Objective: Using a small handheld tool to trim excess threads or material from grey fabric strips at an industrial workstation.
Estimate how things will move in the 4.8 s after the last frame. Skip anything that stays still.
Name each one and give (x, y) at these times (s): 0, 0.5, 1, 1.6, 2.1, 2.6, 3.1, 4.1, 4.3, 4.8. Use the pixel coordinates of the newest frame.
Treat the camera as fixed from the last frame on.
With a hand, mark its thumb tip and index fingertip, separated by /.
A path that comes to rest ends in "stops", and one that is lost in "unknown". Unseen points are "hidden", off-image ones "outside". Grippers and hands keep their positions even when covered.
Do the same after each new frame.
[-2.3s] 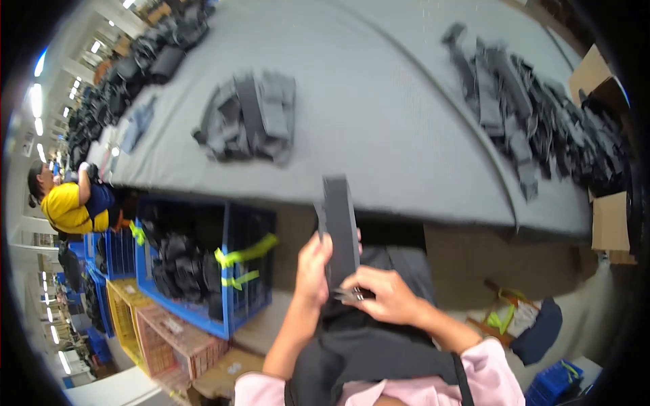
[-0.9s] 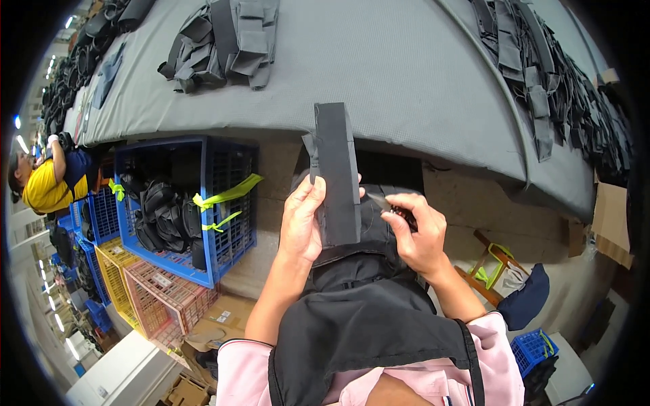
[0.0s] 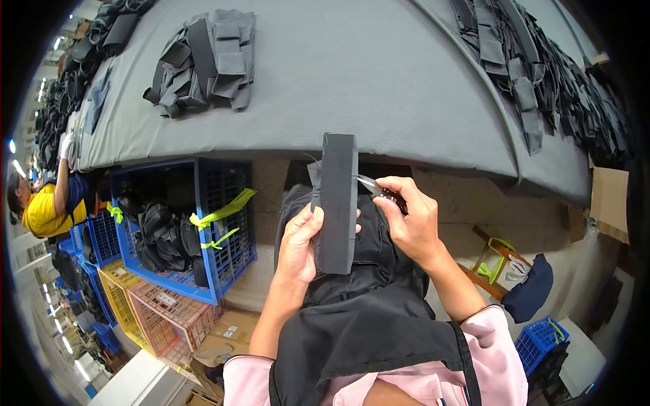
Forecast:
grey fabric strip: (337, 203) (346, 210) (356, 220) (353, 235) (356, 238) (354, 240) (354, 239) (395, 189) (382, 211) (355, 216)
black thread snips with orange cord: (382, 192) (367, 190) (386, 183) (388, 195) (395, 178) (385, 194) (386, 189) (422, 165) (435, 156) (398, 213)
left hand: (318, 208)/(339, 200) (331, 214)/(349, 208) (344, 226)/(355, 210) (344, 205)/(361, 184) (346, 208)/(363, 187) (349, 209)/(369, 190) (350, 208)/(368, 188) (402, 216)/(386, 155) (395, 237)/(378, 172) (364, 202)/(366, 199)
right hand: (380, 196)/(382, 183) (367, 197)/(373, 182) (371, 189)/(374, 172) (384, 201)/(390, 182) (406, 177)/(391, 173) (383, 200)/(388, 186) (387, 193)/(388, 182) (401, 168)/(408, 170) (408, 162)/(411, 168) (391, 215)/(399, 197)

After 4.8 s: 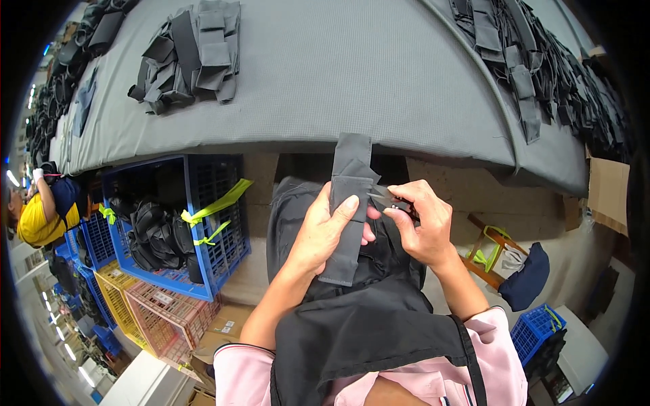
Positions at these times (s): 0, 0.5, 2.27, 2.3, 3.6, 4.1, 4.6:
grey fabric strip: (349, 208) (354, 214) (351, 188) (351, 188) (304, 190) (303, 196) (309, 192)
black thread snips with orange cord: (394, 204) (386, 198) (381, 193) (376, 195) (365, 241) (334, 262) (324, 260)
left hand: (358, 194)/(360, 190) (362, 200)/(363, 194) (353, 203)/(339, 170) (352, 204)/(336, 167) (293, 169)/(310, 166) (289, 169)/(303, 166) (301, 169)/(313, 165)
right hand: (387, 207)/(395, 188) (385, 206)/(391, 190) (368, 201)/(374, 176) (361, 201)/(367, 177) (361, 251)/(358, 232) (341, 267)/(335, 252) (338, 264)/(324, 253)

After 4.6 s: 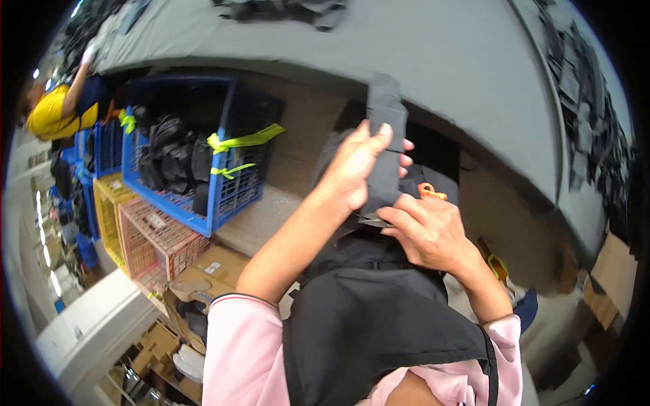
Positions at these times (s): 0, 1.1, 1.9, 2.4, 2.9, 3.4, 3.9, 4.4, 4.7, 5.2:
grey fabric strip: (386, 150) (373, 135) (365, 134) (361, 136) (364, 138) (366, 138) (373, 128) (385, 161) (382, 158) (394, 154)
black thread snips with orange cord: (381, 223) (390, 219) (394, 223) (383, 219) (387, 222) (387, 223) (437, 211) (377, 270) (390, 266) (432, 217)
left hand: (390, 125)/(397, 127) (367, 106)/(381, 109) (356, 103)/(371, 104) (352, 103)/(365, 103) (353, 106)/(367, 105) (354, 107)/(367, 107) (368, 117)/(379, 104) (383, 131)/(393, 130) (378, 127)/(387, 124) (391, 124)/(400, 124)
right hand: (391, 233)/(387, 216) (395, 228)/(396, 214) (393, 228)/(398, 214) (386, 224)/(390, 210) (387, 227)/(393, 213) (385, 232)/(390, 219) (415, 218)/(426, 193) (389, 250)/(385, 242) (395, 262)/(389, 241) (425, 222)/(434, 201)

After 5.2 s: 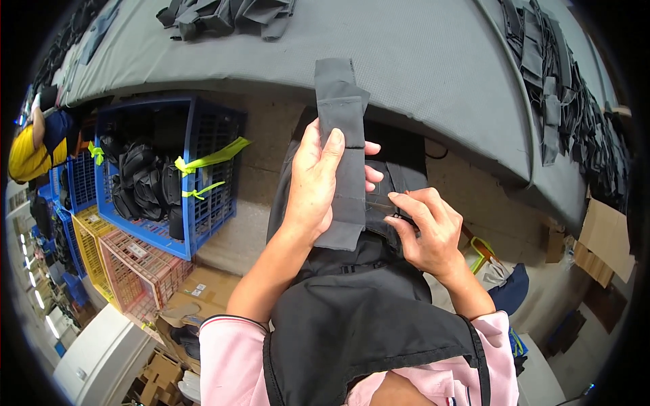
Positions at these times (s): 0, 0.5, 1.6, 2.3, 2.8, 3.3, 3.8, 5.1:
grey fabric strip: (346, 155) hidden (352, 156) (357, 163) (361, 188) (358, 187) (369, 185) (345, 224)
black thread snips with orange cord: (396, 213) (396, 215) (373, 214) (395, 197) (433, 144) (400, 160) (395, 136) (393, 214)
right hand: (391, 219)/(395, 197) (391, 221)/(395, 199) (376, 224)/(383, 206) (384, 210)/(394, 187) (405, 146)/(405, 149) (382, 161)/(390, 164) (368, 142)/(371, 143) (370, 209)/(375, 213)

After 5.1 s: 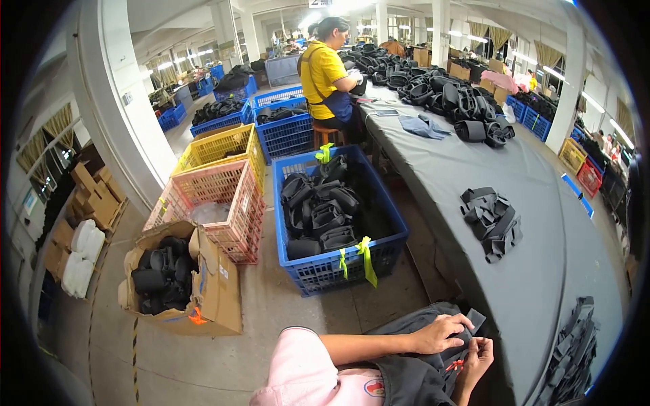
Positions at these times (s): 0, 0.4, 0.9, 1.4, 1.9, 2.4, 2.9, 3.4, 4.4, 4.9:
grey fabric strip: (462, 337) (465, 339) (464, 343) (469, 350) (468, 358) (469, 356) (468, 348) (471, 341) (476, 328) (476, 327)
black thread snips with orange cord: (479, 348) (480, 349) (484, 348) (478, 363) (483, 372) (486, 364) (487, 351) (489, 349) (482, 350) (481, 350)
left hand: (459, 345)/(454, 339) (463, 348)/(455, 341) (461, 350)/(459, 343) (460, 360)/(456, 353) (463, 361)/(459, 356) (466, 358)/(467, 354) (466, 350)/(461, 346) (472, 347)/(462, 340) (477, 336)/(476, 329) (477, 333)/(476, 328)
right hand: (475, 339)/(474, 343) (475, 342)/(474, 349) (474, 346)/(475, 353) (470, 358)/(470, 365) (475, 362)/(476, 366) (478, 361)/(477, 366) (475, 351)/(475, 355) (480, 345)/(480, 348) (479, 353)/(485, 346) (478, 354)/(484, 348)

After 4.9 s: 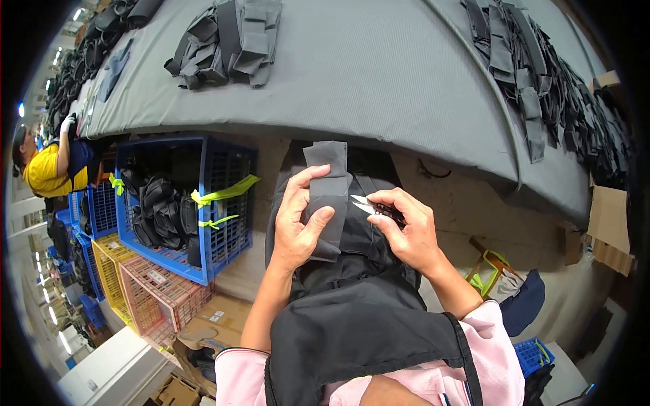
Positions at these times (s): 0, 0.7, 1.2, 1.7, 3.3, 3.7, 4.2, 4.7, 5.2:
grey fabric strip: (328, 200) (338, 206) (345, 217) (349, 220) (377, 199) (359, 200) (360, 202) (342, 202) (352, 205)
black thread snips with orange cord: (375, 207) (374, 211) (365, 218) (370, 216) (399, 183) (378, 178) (379, 190) (370, 199) (380, 214)
left hand: (336, 210)/(332, 194) (347, 215)/(343, 201) (353, 228)/(353, 211) (354, 225)/(354, 216) (366, 205)/(364, 202) (353, 205)/(358, 199) (355, 206)/(360, 207) (339, 210)/(362, 212) (356, 217)/(360, 218)
right hand: (375, 217)/(375, 200) (375, 218)/(375, 202) (367, 225)/(368, 208) (373, 221)/(373, 209) (377, 198)/(377, 189) (365, 198)/(364, 192) (369, 205)/(367, 199) (361, 203)/(361, 204) (375, 219)/(363, 218)

